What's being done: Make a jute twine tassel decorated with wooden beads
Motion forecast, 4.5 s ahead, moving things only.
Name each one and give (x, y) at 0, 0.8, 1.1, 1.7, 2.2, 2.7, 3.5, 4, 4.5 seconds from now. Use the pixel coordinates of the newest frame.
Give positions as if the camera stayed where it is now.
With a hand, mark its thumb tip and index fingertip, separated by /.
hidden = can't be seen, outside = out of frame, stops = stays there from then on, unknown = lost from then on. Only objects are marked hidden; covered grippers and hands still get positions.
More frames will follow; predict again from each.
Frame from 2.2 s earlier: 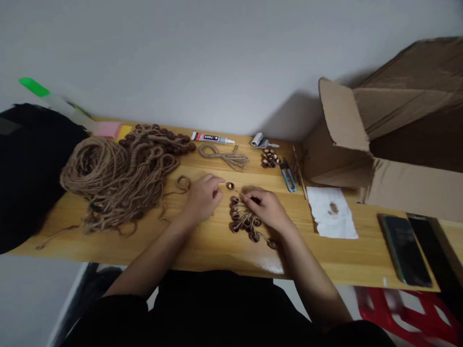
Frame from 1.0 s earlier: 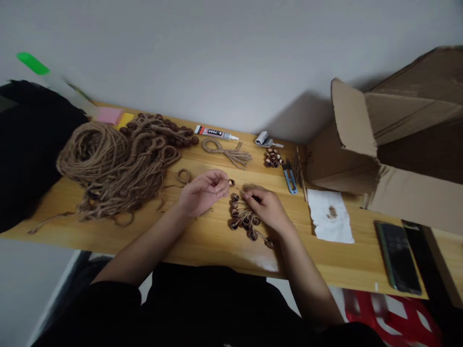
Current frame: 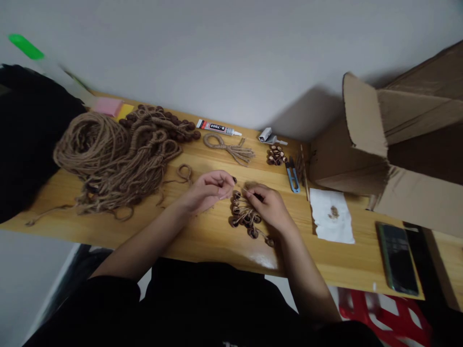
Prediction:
left hand: (230, 194)/(232, 187) (234, 201)/(231, 194) (235, 203)/(232, 195) (234, 192)/(234, 190) (234, 194)/(237, 189) (234, 196)/(234, 188) (232, 198)/(237, 194) (233, 197)/(238, 198) (239, 193)/(243, 189)

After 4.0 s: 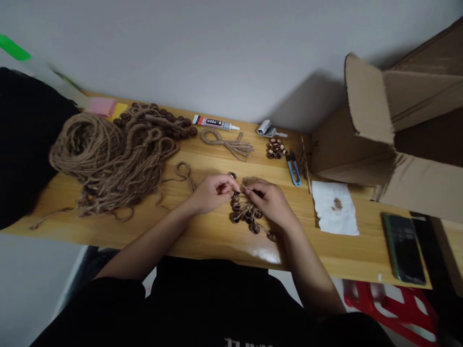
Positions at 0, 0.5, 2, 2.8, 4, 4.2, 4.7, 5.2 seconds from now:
left hand: (233, 194)/(237, 194) (239, 189)/(242, 185) (230, 184)/(235, 173) (235, 184)/(235, 176) (237, 185)/(237, 179) (237, 183)/(237, 179) (236, 184)/(237, 181) (233, 185)/(238, 180)

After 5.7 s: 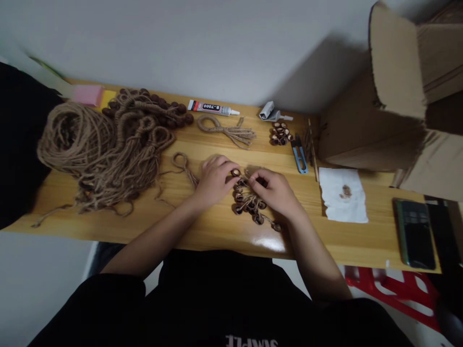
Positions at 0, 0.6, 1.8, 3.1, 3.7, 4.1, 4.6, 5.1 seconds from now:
dark brown wooden bead: (236, 173) (237, 170) (241, 176) (244, 179) (244, 179) (243, 179) (241, 180) (236, 176)
left hand: (237, 177)/(239, 171) (239, 174)/(241, 167) (243, 180)/(247, 174) (245, 182)/(249, 176) (246, 183)/(249, 178) (246, 183)/(249, 179) (245, 185)/(247, 179) (242, 179)/(248, 173)
right hand: (251, 181)/(250, 186) (252, 181)/(250, 186) (251, 181)/(249, 186) (249, 179)/(251, 187) (249, 180)/(250, 187) (247, 181)/(250, 186) (252, 180)/(250, 181) (253, 180)/(253, 172)

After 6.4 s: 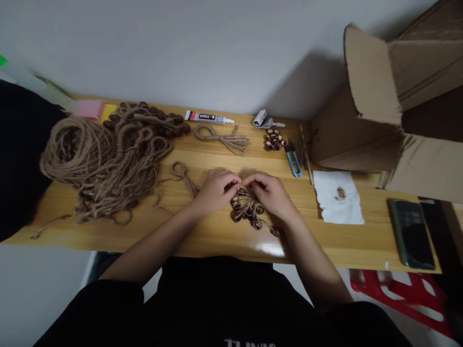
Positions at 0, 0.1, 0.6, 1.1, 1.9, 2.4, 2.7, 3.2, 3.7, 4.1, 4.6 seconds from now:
dark brown wooden bead: hidden hidden (233, 182) (233, 182) hidden hidden hidden hidden (236, 184) (239, 189) (239, 190)
left hand: (237, 184)/(241, 186) (237, 184)/(242, 186) (237, 184)/(243, 184) (238, 183)/(244, 184) (237, 193)/(244, 193) (234, 188)/(244, 190) (234, 189)/(245, 189) (235, 191)/(243, 191) (228, 188)/(233, 193) (233, 189)/(240, 189) (241, 196)/(242, 191)
right hand: (255, 186)/(242, 187) (255, 186)/(241, 188) (246, 188)/(242, 189) stops

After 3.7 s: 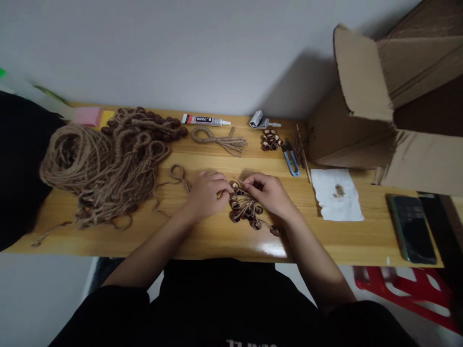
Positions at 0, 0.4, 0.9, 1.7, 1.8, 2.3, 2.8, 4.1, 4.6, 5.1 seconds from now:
left hand: (226, 189)/(232, 193) (232, 190)/(238, 190) (240, 197)/(240, 191) (238, 196)/(241, 193) (238, 195)/(241, 193) (239, 199)/(243, 198) (235, 197)/(240, 201) (229, 183)/(237, 177) (255, 154)/(266, 147) (265, 155)/(268, 153)

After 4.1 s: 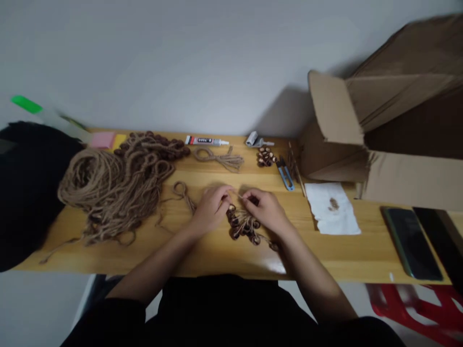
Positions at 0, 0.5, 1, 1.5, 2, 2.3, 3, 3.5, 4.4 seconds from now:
dark brown wooden bead: hidden hidden (261, 167) (257, 174) (234, 181) (227, 189) (228, 196) stops
left hand: (227, 198)/(234, 192) (251, 171)/(261, 164) (260, 171)/(263, 168) (258, 178)/(260, 176) (233, 183)/(238, 181) (226, 193)/(233, 187) (229, 200)/(234, 193) stops

